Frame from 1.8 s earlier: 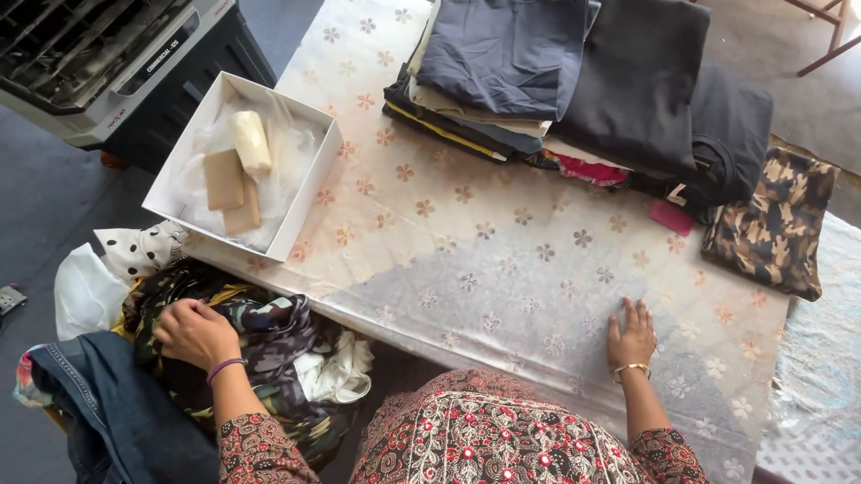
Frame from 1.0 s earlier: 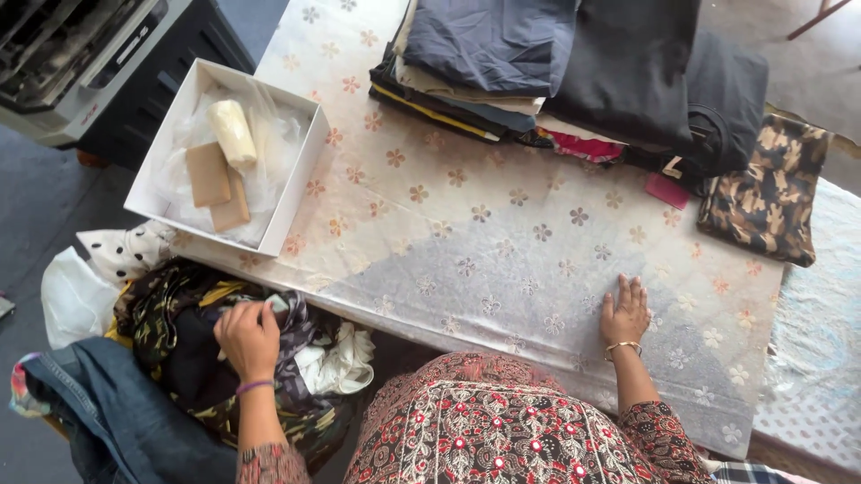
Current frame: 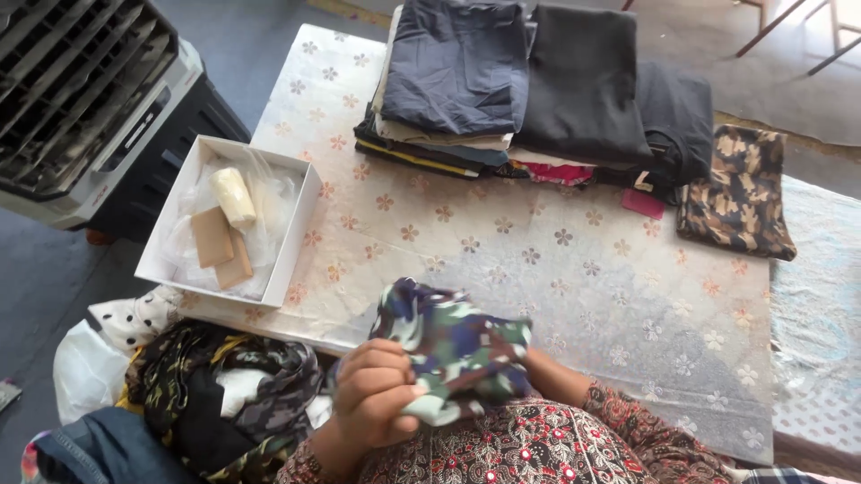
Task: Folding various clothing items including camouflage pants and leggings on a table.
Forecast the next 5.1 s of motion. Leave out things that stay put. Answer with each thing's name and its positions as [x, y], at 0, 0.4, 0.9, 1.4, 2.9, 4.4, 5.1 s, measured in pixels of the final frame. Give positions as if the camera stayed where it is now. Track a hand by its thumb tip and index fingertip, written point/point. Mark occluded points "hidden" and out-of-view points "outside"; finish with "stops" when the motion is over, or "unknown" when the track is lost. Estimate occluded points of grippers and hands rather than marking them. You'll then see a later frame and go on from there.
navy and green camouflage pants: [451, 350] [689, 302] [533, 329] [550, 262] [478, 300] [487, 267] [455, 252]
left hand: [414, 422]/[410, 382] [409, 312]/[389, 292] [503, 334]/[506, 298] [338, 240]/[335, 235] [292, 167]/[273, 199] [368, 197]/[363, 196] [449, 268]/[454, 259]
right hand: [466, 319]/[433, 300] [744, 287]/[761, 282] [556, 362]/[537, 348] outside [731, 277]/[723, 282] [582, 327]/[589, 323] [615, 380]/[630, 370]

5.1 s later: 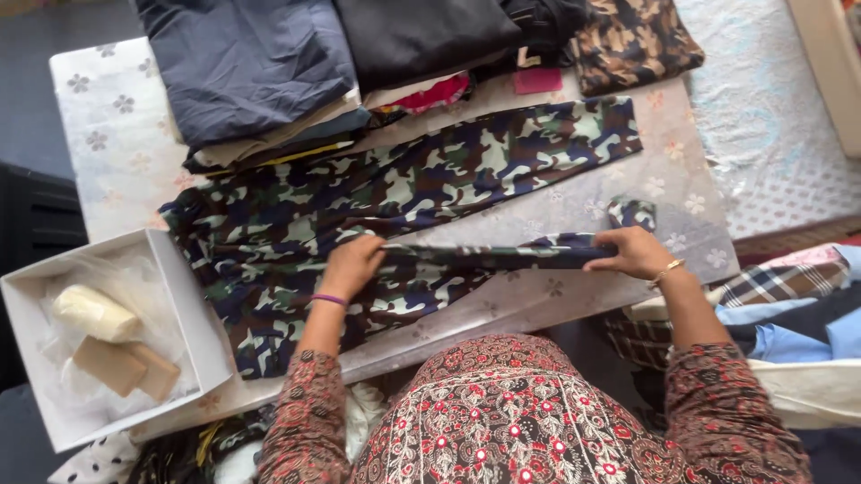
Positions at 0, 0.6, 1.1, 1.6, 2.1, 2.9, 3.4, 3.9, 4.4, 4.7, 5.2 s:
navy and green camouflage pants: [383, 229] [416, 214] [446, 206] [440, 215] [459, 209] [432, 218] [419, 205] [384, 200] [426, 205] [438, 203] [448, 195]
left hand: [384, 254]/[384, 241] [416, 317]/[414, 293] [328, 345]/[337, 305] [333, 350]/[297, 332] [361, 329]/[295, 321] [354, 337]/[291, 332] [730, 436]/[744, 355] outside/[636, 300] [233, 188]/[230, 173] [253, 182]/[250, 164] [194, 248]/[188, 232]
right hand: [588, 270]/[599, 250] [630, 199]/[658, 195] [689, 182]/[694, 181] [671, 196]/[697, 181] [567, 236]/[581, 202] [587, 223]/[602, 189] [487, 254]/[484, 220] [586, 188]/[604, 163] [572, 103]/[563, 84] [571, 105]/[560, 89] [676, 102]/[672, 97]

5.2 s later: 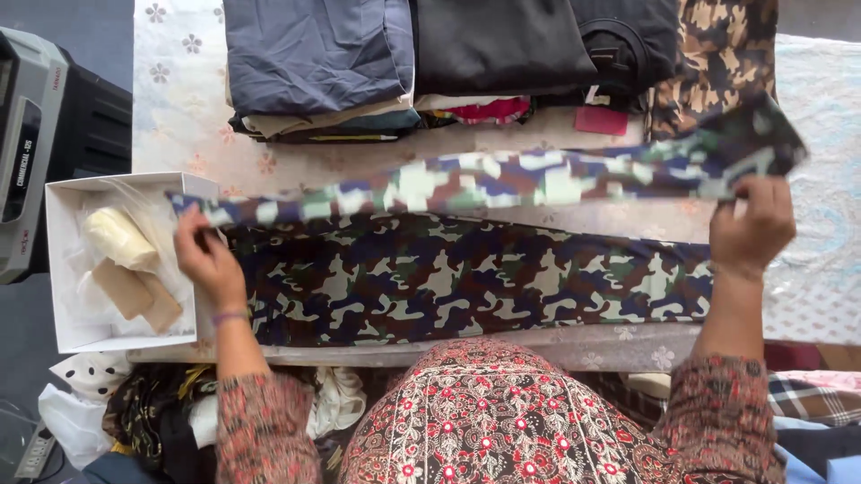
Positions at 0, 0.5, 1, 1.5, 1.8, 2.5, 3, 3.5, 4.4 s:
navy and green camouflage pants: [464, 242] [440, 289] [445, 289] [452, 286] [455, 292] [440, 285] [441, 291] [437, 285] [439, 280]
left hand: [206, 230]/[203, 215] [249, 324]/[218, 329] [271, 326]/[254, 320] [299, 329]/[262, 316] [346, 293]/[333, 272] [356, 223]/[349, 216] [354, 228]/[352, 222] [417, 310]/[411, 274] [419, 308]/[409, 270]
right hand: [739, 204]/[735, 198] [686, 284]/[720, 287] [677, 278]/[717, 275] [701, 293]/[712, 296] [681, 284]/[700, 267] [671, 275]/[684, 260] [669, 264]/[670, 258] [668, 274]/[701, 271] [648, 285]/[695, 282]

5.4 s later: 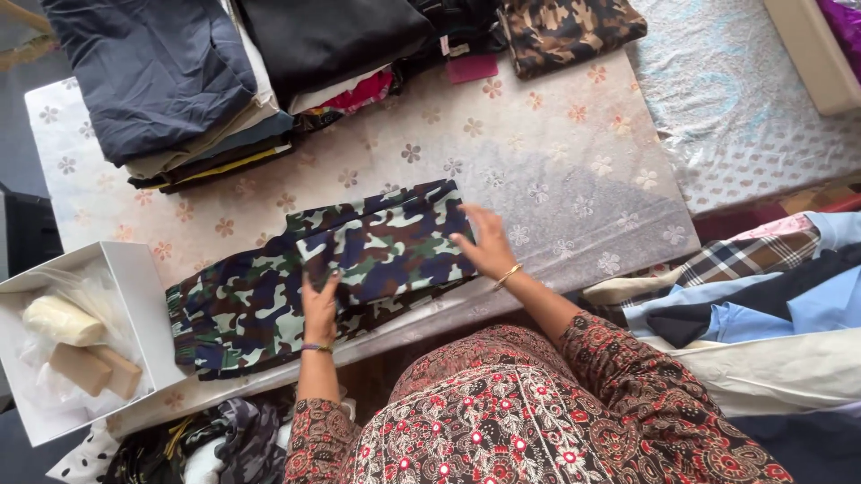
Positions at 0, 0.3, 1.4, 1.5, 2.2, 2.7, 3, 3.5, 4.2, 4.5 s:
navy and green camouflage pants: [343, 276] [333, 279] [425, 233] [421, 235] [413, 238] [350, 264] [350, 267] [395, 247] [449, 219] [441, 225]
left hand: [338, 273]/[324, 258] [324, 284]/[292, 260] [295, 294]/[269, 297] [316, 278]/[288, 271] [405, 241]/[400, 240] [295, 282]/[292, 267] [292, 290]/[276, 281] [345, 273]/[322, 265] [381, 203]/[346, 177] [374, 223]/[359, 221]
right hand: [450, 239]/[459, 211] [451, 228]/[456, 214] [555, 172]/[568, 175] [552, 174]/[565, 178] [519, 188]/[518, 168] [403, 256]/[390, 236] [417, 241]/[422, 215] [447, 218]/[444, 207] [489, 278]/[494, 283] [467, 193]/[476, 170]

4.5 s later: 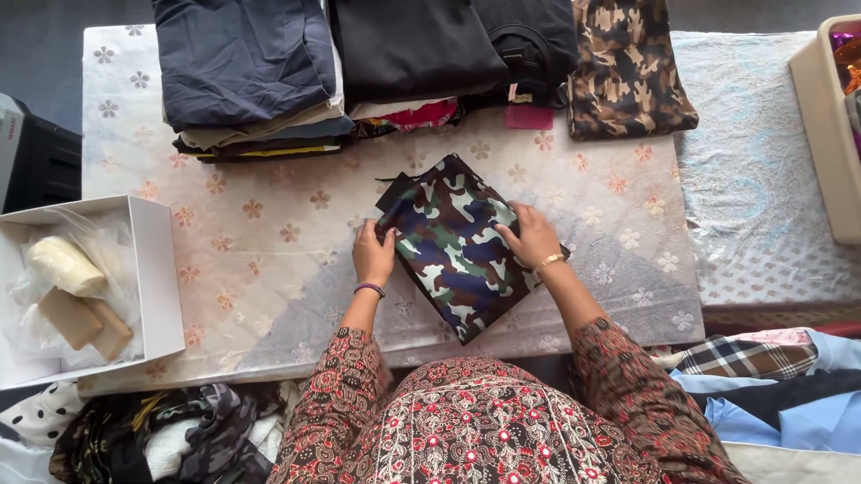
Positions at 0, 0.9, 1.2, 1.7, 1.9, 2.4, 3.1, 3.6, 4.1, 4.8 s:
navy and green camouflage pants: [460, 247] [492, 245] [538, 223] [643, 72] [618, 34] [620, 36] [620, 36] [626, 32] [632, 51] [638, 45]
left hand: [396, 230]/[381, 224] [458, 219]/[453, 207] [507, 199]/[500, 179] [607, 32]/[599, 14] [589, 23]/outside [582, 106]/[579, 74] [379, 255]/[366, 224] [376, 255]/[366, 229] [374, 254]/[364, 227] [376, 261]/[367, 232]
right hand: [497, 223]/[509, 203] [527, 251]/[529, 238] [575, 238]/[575, 220] [693, 80]/[693, 72] [657, 44]/[694, 6] [573, 142]/[585, 108] [526, 238]/[529, 213] [575, 87]/[576, 85] outside outside

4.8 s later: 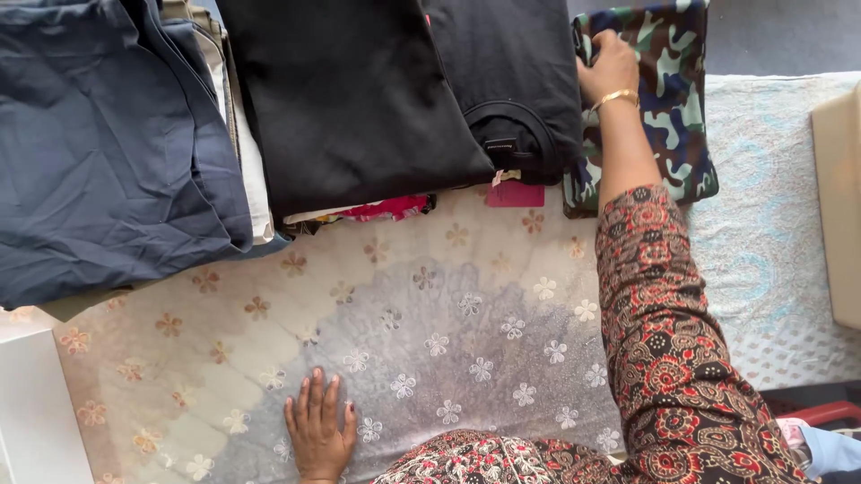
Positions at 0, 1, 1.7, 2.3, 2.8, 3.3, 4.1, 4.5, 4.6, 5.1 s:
navy and green camouflage pants: [648, 108] [639, 128] stops
right hand: [575, 51]/[597, 39] [491, 375]/[497, 343] [548, 402]/[561, 373] [545, 394]/[559, 366] [540, 399]/[556, 372] [500, 409]/[504, 393] outside outside outside outside

